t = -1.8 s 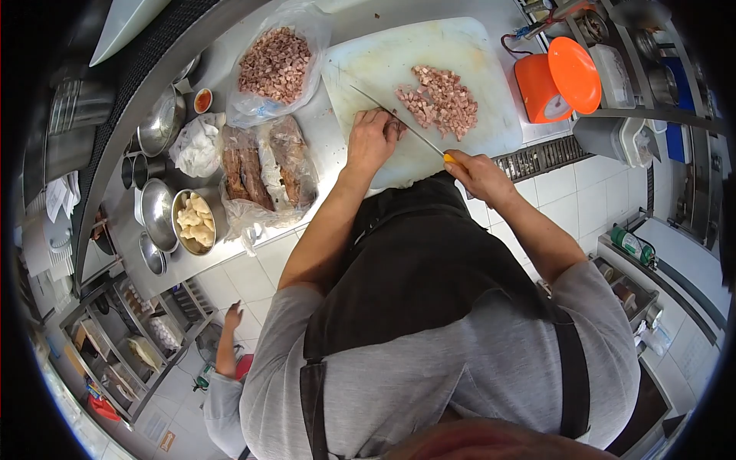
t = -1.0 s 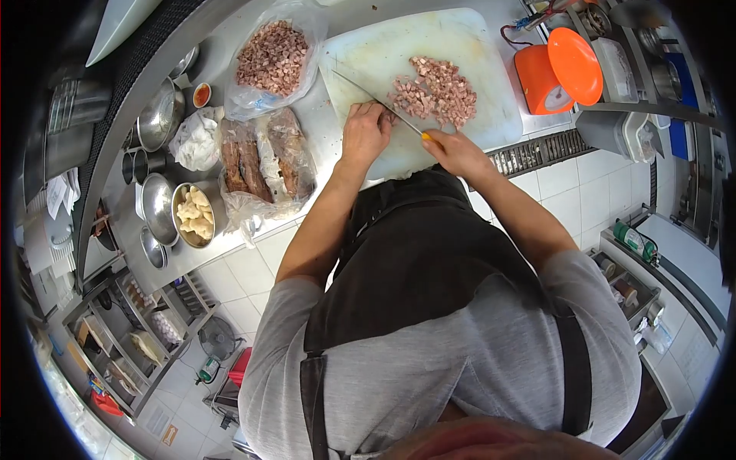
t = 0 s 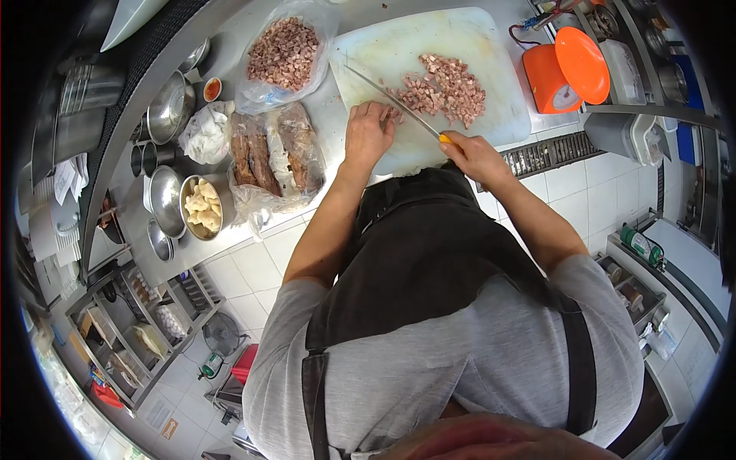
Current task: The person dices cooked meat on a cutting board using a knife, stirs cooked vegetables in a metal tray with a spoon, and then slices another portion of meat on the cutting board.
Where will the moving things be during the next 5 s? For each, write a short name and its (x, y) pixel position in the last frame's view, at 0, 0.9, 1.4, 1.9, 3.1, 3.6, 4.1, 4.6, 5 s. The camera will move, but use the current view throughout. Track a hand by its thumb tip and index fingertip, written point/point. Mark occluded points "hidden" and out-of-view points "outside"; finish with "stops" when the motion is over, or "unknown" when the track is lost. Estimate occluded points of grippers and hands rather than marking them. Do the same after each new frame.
yellow-handled knife: (412, 114) (388, 107) (390, 112) (390, 112) (442, 99) (474, 101) (504, 144) (442, 151) (439, 123)
pile of diced meat: (444, 90) (444, 90) (444, 90) (444, 90) (452, 87) (443, 92) (448, 93) (436, 79) (433, 74)
left hand: (390, 120)/(387, 111) (384, 122)/(384, 115) (377, 119)/(377, 113) (389, 127)/(390, 122) (400, 105)/(400, 97) (382, 85)/(377, 73) (434, 75)/(425, 55) (447, 99)/(442, 79) (429, 70)/(422, 52)
right hand: (443, 145)/(444, 142) (416, 134)/(416, 129) (417, 139)/(418, 135) (417, 141)/(418, 137) (467, 136)/(468, 130) (490, 139)/(494, 120) (495, 173)/(506, 154) (441, 173)/(448, 148) (441, 163)/(450, 131)

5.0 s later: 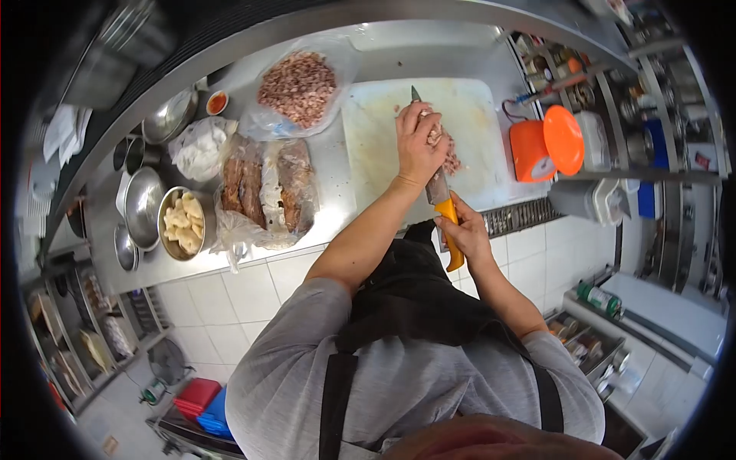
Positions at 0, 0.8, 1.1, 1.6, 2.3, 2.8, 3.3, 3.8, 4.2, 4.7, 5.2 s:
yellow-handled knife: (437, 184) (393, 119) (475, 158) (479, 171) (468, 168) (482, 204) (420, 188) (352, 101) (447, 159) (460, 206) (418, 200)
pile of diced meat: (435, 138) (433, 139) (433, 139) (433, 139) (425, 145) (430, 162) (409, 150) (308, 59) hidden hidden hidden
left hand: (439, 135)/(438, 117) (314, 68)/(304, 60) (322, 54)/(310, 48) (344, 72)/(344, 64) (404, 114)/(413, 106) (434, 144)/(434, 129) (421, 144)/(420, 133) (308, 45)/(305, 39) (302, 65)/(303, 61) (378, 135)/(383, 126) (391, 160)/(394, 149)
right hand: (436, 221)/(445, 192) (398, 145)/(399, 121) (478, 190)/(484, 167) (485, 210)/(490, 186) (482, 211)/(481, 185) (477, 235)/(485, 217) (419, 211)/(424, 189) (364, 127)/(361, 99) (454, 195)/(455, 169) (459, 238)/(467, 218) (426, 228)/(426, 204)

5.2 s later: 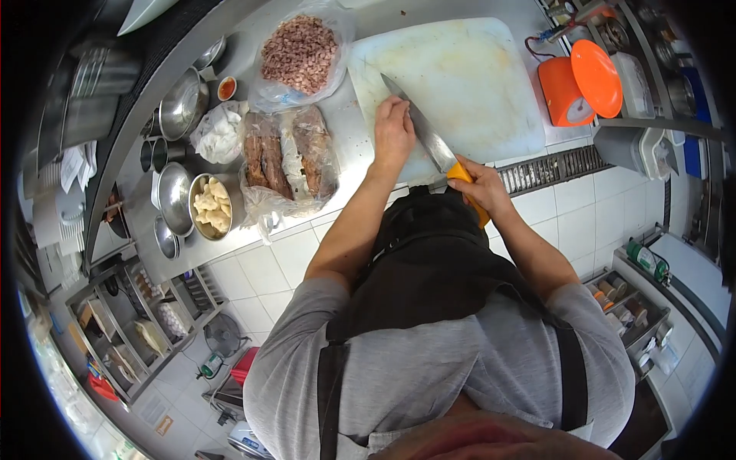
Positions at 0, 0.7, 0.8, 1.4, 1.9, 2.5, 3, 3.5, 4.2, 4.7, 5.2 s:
yellow-handled knife: (440, 152) (467, 120) (466, 117) (459, 129) (459, 129) (446, 110) (450, 108) (461, 112) (504, 126) (506, 126) (493, 130)
long slab of cooked meat: (313, 149) (313, 149) (313, 149) (313, 149) (313, 149) (303, 154) (260, 167) (233, 159) (443, 107) (445, 102) (422, 86)
left hand: (404, 112)/(405, 100) (421, 154)/(423, 147) (424, 158)/(425, 155) (355, 99)/(354, 98) (267, 67)/(258, 58) (326, 173)/(305, 176) (277, 178)/(262, 179) (242, 192)/(224, 177) (390, 134)/(390, 102) (414, 130)/(409, 113) (378, 99)/(376, 92)
right hand: (451, 182)/(450, 156) (482, 153)/(483, 128) (483, 154)/(484, 128) (459, 254)/(461, 231) (442, 358)/(494, 356) (493, 164)/(501, 166) (498, 149)/(501, 135) (488, 150)/(485, 121) (505, 168)/(512, 143) (505, 153)/(506, 152) (513, 164)/(506, 163)

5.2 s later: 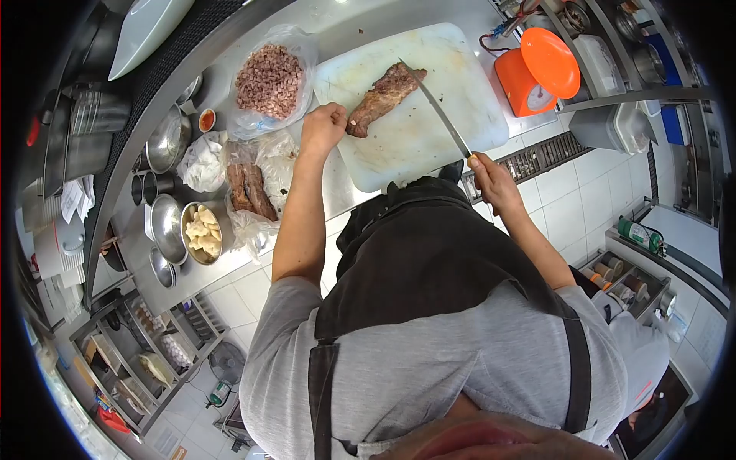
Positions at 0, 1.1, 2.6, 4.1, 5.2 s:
yellow-handled knife: (451, 129) (451, 126) (467, 139) (427, 91) (411, 82)
long slab of cooked meat: (384, 98) (384, 98) (398, 113) (398, 111) (385, 113)
left hand: (343, 116)/(340, 110) (262, 187)/(258, 180) (423, 110)/(425, 102) (424, 103)/(426, 98) (415, 102)/(417, 99)
right hand: (474, 158)/(470, 159) (472, 153)/(469, 151) (486, 171)/(484, 177) (456, 114)/(457, 115) (440, 101)/(441, 103)

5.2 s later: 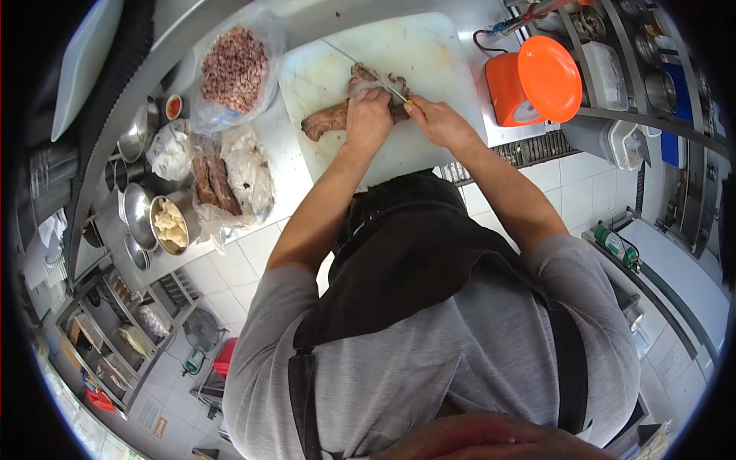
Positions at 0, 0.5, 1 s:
yellow-handled knife: (383, 83) (418, 104) (404, 86)
long slab of cooked meat: (350, 116) (354, 133) (354, 133)
small cut piece of meat: (366, 83) (389, 94) (384, 76)
left hand: (385, 105)/(388, 102) (395, 96)/(396, 88) (387, 81)/(389, 74)
right hand: (412, 108)/(415, 108) (443, 134)/(446, 138) (422, 116)/(424, 117)

